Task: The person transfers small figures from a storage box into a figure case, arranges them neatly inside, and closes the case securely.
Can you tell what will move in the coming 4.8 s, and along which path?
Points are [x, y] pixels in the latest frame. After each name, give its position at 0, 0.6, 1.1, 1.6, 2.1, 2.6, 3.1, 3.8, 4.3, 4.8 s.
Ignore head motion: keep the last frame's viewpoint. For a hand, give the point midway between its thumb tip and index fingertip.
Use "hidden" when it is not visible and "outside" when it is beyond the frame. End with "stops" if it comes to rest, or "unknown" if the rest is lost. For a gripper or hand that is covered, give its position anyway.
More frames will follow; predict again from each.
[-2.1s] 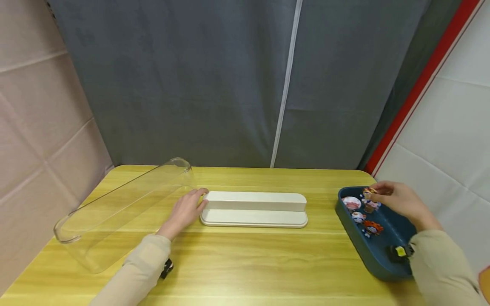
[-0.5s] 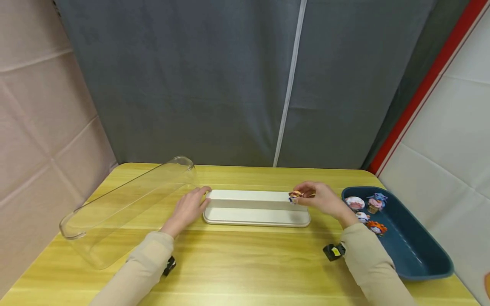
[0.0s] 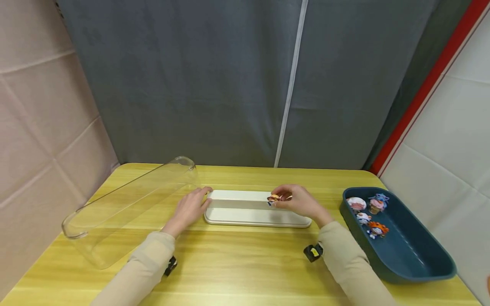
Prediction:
small figure with brown and gold headdress: [273, 200] [251, 205] [236, 209] [225, 211] stops
right hand: [273, 202] [249, 207] [233, 211] [222, 213] [219, 211] [219, 210] [220, 209] [242, 205] [261, 202] unknown

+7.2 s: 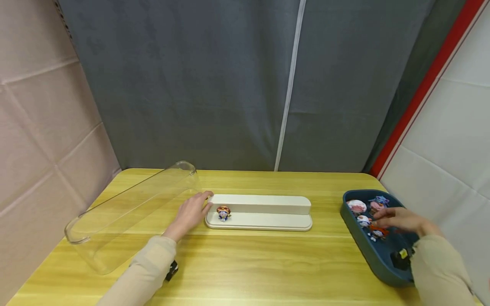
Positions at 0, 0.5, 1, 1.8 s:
right hand: [379, 222] [378, 230] [379, 232] unknown

